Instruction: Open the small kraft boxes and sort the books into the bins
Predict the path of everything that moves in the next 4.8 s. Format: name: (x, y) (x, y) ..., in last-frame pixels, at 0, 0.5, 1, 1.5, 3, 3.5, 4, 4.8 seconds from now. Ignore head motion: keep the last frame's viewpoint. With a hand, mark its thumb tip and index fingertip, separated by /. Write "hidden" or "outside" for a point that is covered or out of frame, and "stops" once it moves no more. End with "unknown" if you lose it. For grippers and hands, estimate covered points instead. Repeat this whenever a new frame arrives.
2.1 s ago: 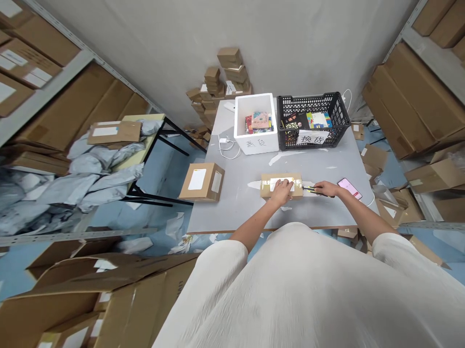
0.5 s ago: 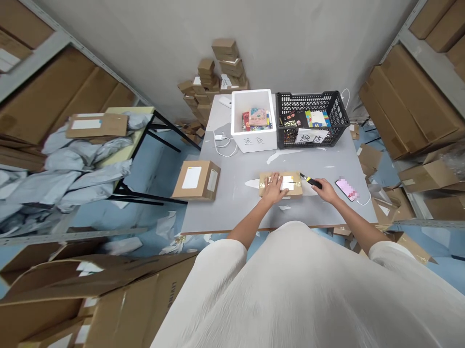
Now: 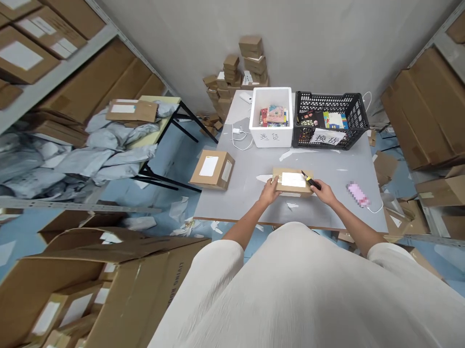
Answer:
small kraft box with white label: (292, 182) (305, 190) (306, 183) (306, 177) (309, 181) stops
black and yellow utility knife: (312, 181) (329, 177) (331, 180) (329, 185) (310, 180) (309, 178) (306, 179) (315, 180)
left hand: (281, 192)/(278, 176) (295, 186)/(288, 173) (290, 181)/(283, 172) (290, 189)/(290, 182) (295, 197)/(301, 186) stops
right hand: (312, 185)/(312, 181) (328, 179)/(329, 179) (329, 183)/(330, 183) (325, 185)/(327, 186) (310, 181)/(308, 181) (308, 179)/(306, 180) (306, 180)/(307, 181) (316, 181)/(317, 185)

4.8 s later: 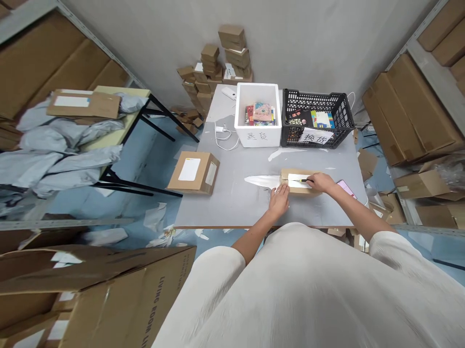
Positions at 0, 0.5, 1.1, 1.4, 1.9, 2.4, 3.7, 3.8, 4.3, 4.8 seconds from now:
black and yellow utility knife: (306, 181) (336, 183) (337, 184) (331, 182) (323, 181) (331, 187) (334, 184) (334, 185) (328, 185) (328, 186)
left hand: (286, 200)/(292, 185) (287, 197)/(291, 184) (305, 194)/(307, 183) (304, 194)/(306, 183) (304, 194)/(306, 182) (304, 195)/(305, 183) (309, 194)/(311, 180) (314, 194)/(317, 182) (315, 195)/(317, 184) (313, 187)/(316, 177)
right hand: (307, 181)/(308, 185) (334, 185)/(335, 187) (338, 186)/(337, 186) (335, 184)/(332, 184) (327, 182)/(325, 184) (332, 189)/(330, 191) (335, 187)/(335, 190) (336, 187)/(335, 189) (332, 187)/(329, 188) unknown

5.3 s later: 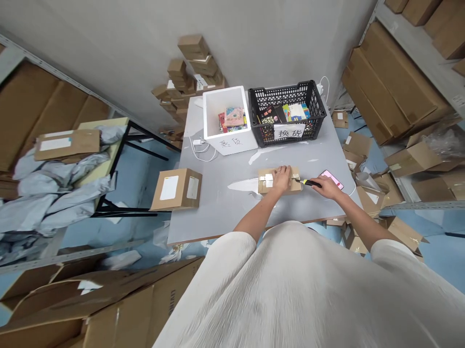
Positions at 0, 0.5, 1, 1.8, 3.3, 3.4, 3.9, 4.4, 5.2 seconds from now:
black and yellow utility knife: (309, 182) (308, 181) (308, 173) (290, 175) (302, 180) (303, 180) (300, 178) (304, 184) (305, 186)
left hand: (287, 179)/(291, 167) (288, 178)/(291, 167) (286, 183)/(285, 172) (271, 184)/(269, 177) (285, 195)/(288, 181) (285, 194)/(286, 183) (285, 195)/(288, 182) (285, 195)/(287, 183) (279, 182)/(286, 172)
right hand: (312, 186)/(308, 180) (311, 185)/(309, 178) (309, 177)/(309, 172) (291, 179)/(292, 175) (303, 179)/(305, 185) (305, 180)/(306, 183) (304, 178)/(303, 179) (306, 187)/(310, 190) (306, 188)/(303, 184)

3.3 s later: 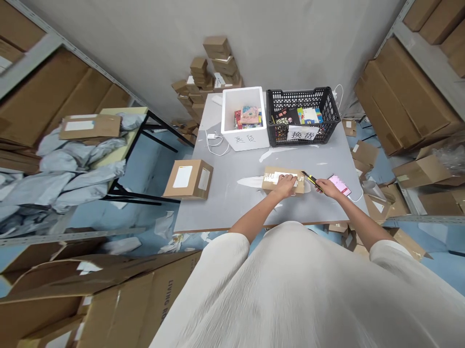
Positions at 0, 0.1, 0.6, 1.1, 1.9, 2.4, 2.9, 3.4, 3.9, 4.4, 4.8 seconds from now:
black and yellow utility knife: (312, 181) (313, 180) (312, 178) (315, 182) (309, 184) (305, 181) (312, 177) (321, 169) (324, 174) (323, 178) (313, 181)
left hand: (293, 194)/(297, 181) (293, 194)/(296, 182) (293, 194)/(297, 182) (293, 194)/(296, 183) (289, 181)/(296, 172) (292, 179)/(296, 169) (292, 179)/(294, 170) (291, 178)/(293, 170) (286, 184)/(285, 175) (275, 190)/(274, 181) (276, 189)/(267, 177)
right hand: (313, 180)/(314, 186) (315, 181)/(315, 184) (314, 180)/(312, 181) (315, 188)/(319, 192) (316, 189)/(312, 185) (313, 189)/(311, 184) (314, 188)/(313, 182) (315, 183)/(313, 177) (317, 188)/(319, 187) (316, 191)/(319, 188) (306, 182)/(306, 176)

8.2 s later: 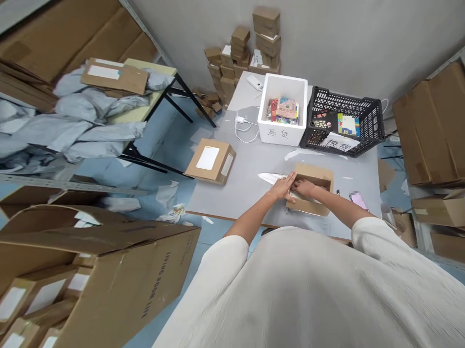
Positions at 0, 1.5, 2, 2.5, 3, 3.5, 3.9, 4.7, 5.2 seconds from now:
pink book in white wrapping: (299, 194) (298, 195) (303, 194) (315, 191) (336, 183) (354, 187) (338, 199) stops
left hand: (295, 202)/(297, 173) (293, 203)/(296, 173) (295, 203)/(296, 172) (295, 203)/(296, 172) (294, 202)/(295, 173) (295, 201)/(295, 173) (295, 203)/(294, 176) (287, 198)/(287, 176) (297, 203)/(300, 183)
right hand: (297, 194)/(291, 191) (294, 195)/(290, 192) (299, 191)/(297, 191) (315, 192)/(310, 195) (353, 177)/(347, 178) (360, 196)/(359, 197) (340, 206)/(341, 210) (334, 194)/(329, 191) (338, 192)/(331, 189)

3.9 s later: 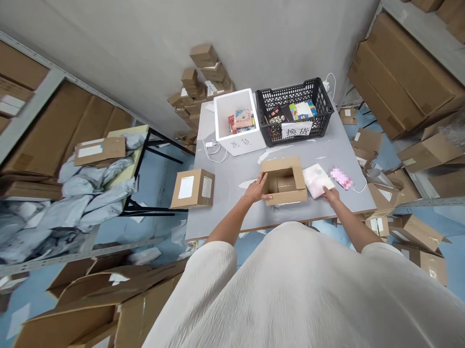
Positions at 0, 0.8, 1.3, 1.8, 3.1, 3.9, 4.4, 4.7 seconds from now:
small kraft box with white label: (283, 182) (285, 180) (287, 175) (255, 168) (233, 174) stops
pink book in white wrapping: (318, 180) (315, 183) (315, 183) (315, 183) (315, 183) (315, 180) (309, 180) (294, 180)
left hand: (275, 198)/(268, 174) (263, 196)/(257, 177) (271, 197)/(268, 178) (242, 191)/(232, 174) (266, 175)/(268, 166) (311, 192)/(307, 188) (304, 194)/(298, 185) (288, 194)/(284, 186)
right hand: (321, 186)/(325, 190) (306, 177)/(304, 176) (305, 174)/(303, 173) (271, 169)/(270, 167) (294, 172)/(293, 173) (326, 187)/(325, 184) (323, 189)/(320, 184) (308, 188)/(305, 185)

